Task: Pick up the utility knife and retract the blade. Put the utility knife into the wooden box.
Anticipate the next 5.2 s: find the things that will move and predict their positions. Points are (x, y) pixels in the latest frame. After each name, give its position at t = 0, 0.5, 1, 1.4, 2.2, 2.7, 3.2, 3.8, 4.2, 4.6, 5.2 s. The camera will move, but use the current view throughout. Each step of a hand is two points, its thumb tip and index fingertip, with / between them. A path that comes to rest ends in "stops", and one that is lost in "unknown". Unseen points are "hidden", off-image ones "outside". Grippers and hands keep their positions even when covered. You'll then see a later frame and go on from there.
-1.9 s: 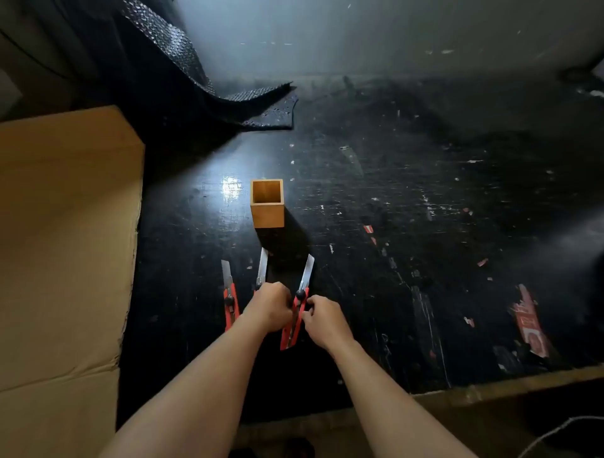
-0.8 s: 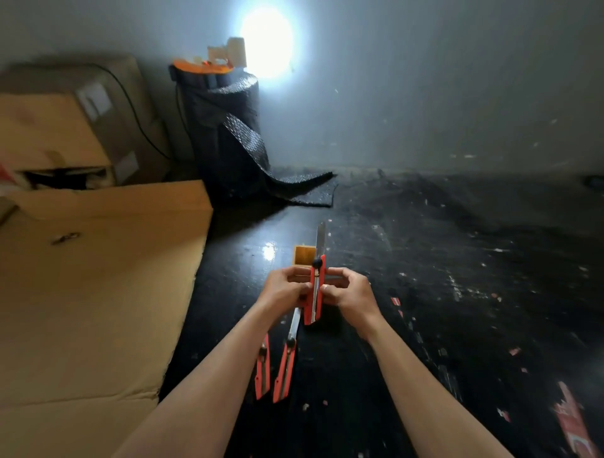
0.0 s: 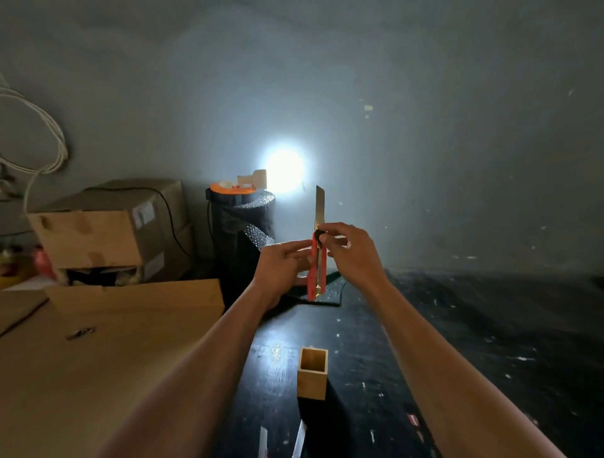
red utility knife: (318, 260) (319, 251) (312, 245) (312, 246) (318, 244) (319, 245) (318, 263) (320, 301) (314, 332) (313, 358) (322, 360)
left hand: (313, 262)/(315, 248) (314, 250)/(317, 235) (308, 245)/(310, 231) (308, 246)/(310, 232) (313, 244)/(316, 230) (314, 246)/(316, 230) (312, 265)/(316, 251) (300, 315)/(297, 299) (309, 363)/(298, 339) (309, 369)/(303, 346) (302, 371)/(293, 352)
right hand: (323, 235)/(315, 229) (321, 242)/(317, 234) (315, 265)/(312, 256) (315, 270)/(309, 258) (319, 269)/(318, 258) (318, 269)/(321, 260) (325, 260)/(330, 246) (319, 286)/(322, 279) (315, 321)/(316, 318) (319, 349)/(316, 346) (327, 349)/(329, 331)

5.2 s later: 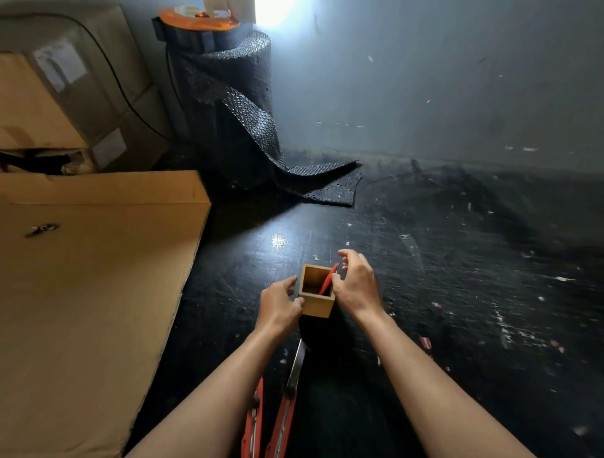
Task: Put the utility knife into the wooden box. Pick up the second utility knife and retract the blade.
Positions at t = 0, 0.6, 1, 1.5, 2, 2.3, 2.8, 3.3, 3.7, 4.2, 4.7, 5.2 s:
red utility knife: (285, 411) (285, 411) (283, 434) (287, 425) (306, 404) (320, 376) (321, 314) (332, 300) (340, 304) (358, 304) (347, 293) (339, 256)
left hand: (303, 297)/(292, 273) (286, 395)/(288, 377) (283, 412)/(288, 397) (290, 406)/(292, 393) (303, 393)/(304, 369) (309, 356)/(316, 339) (307, 283)/(316, 262) (307, 252)/(324, 232) (310, 245)/(329, 219) (321, 258)/(339, 239) (314, 239)/(328, 224) (311, 219)/(317, 179)
right hand: (337, 274)/(340, 252) (304, 391)/(305, 373) (296, 432)/(293, 413) (297, 412)/(293, 403) (311, 392)/(311, 380) (323, 353)/(323, 342) (327, 273)/(334, 246) (337, 206)/(334, 189) (338, 243)/(330, 225) (349, 275)/(337, 258) (341, 295)/(327, 280) (330, 264)/(315, 243)

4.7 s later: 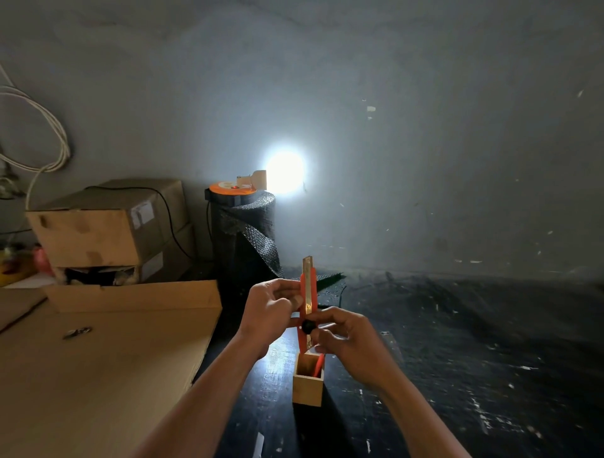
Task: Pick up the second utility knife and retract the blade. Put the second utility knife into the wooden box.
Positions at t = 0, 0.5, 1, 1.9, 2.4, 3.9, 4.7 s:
red utility knife: (308, 304) (303, 285) (303, 274) (305, 276) (303, 280) (306, 348) (307, 361)
left hand: (298, 300)/(306, 290) (296, 286)/(298, 267) (295, 275)/(298, 251) (297, 277)/(300, 252) (295, 281)/(297, 257) (303, 378)/(297, 354) (306, 373)/(300, 353)
right hand: (313, 329)/(305, 319) (305, 307)/(297, 293) (304, 301)/(298, 285) (306, 301)/(300, 286) (301, 307)/(305, 295) (310, 334)/(310, 330) (312, 342)/(313, 333)

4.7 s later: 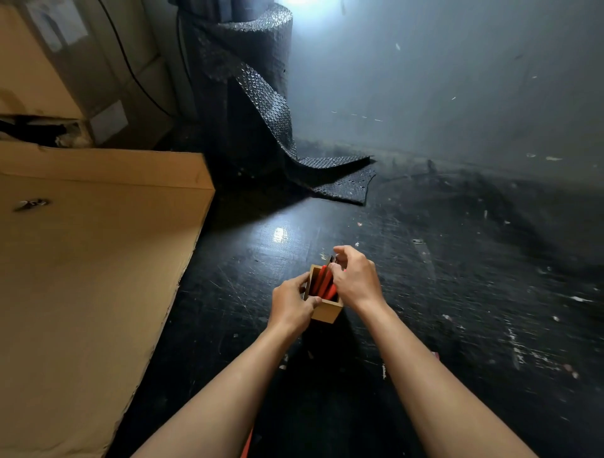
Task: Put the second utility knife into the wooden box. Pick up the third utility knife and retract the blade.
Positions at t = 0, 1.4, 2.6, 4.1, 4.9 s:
red utility knife: (247, 443) (244, 447) (443, 266) (515, 240) (545, 226)
left hand: (322, 297)/(316, 271) (248, 438)/(256, 414) (389, 255)/(409, 216) (406, 223)/(442, 163) (414, 213)/(439, 150)
right hand: (335, 262)/(336, 248) (262, 429)/(254, 409) (423, 217)/(427, 172) (414, 268)/(430, 229) (423, 259)/(457, 230)

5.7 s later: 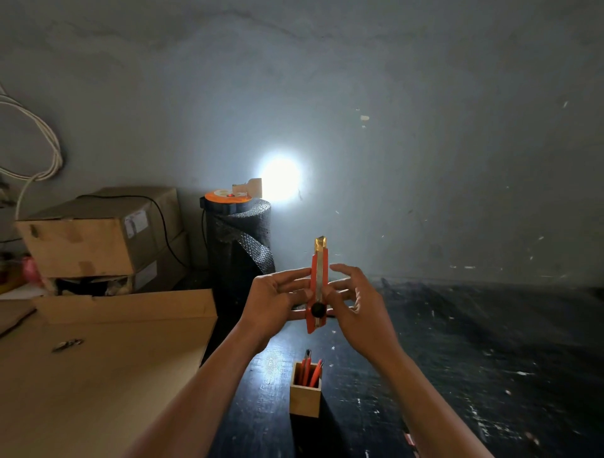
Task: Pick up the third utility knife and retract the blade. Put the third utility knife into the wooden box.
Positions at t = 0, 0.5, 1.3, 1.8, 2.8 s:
red utility knife: (318, 284) (313, 312) (302, 357) (302, 360) (306, 363)
left hand: (308, 295)/(314, 274) (295, 326)/(301, 309) (303, 389)/(291, 366) (301, 384)/(294, 363) (299, 385)/(294, 362)
right hand: (323, 284)/(330, 264) (316, 294)/(317, 285) (308, 345)/(307, 343) (311, 346)/(310, 347) (318, 350)/(315, 350)

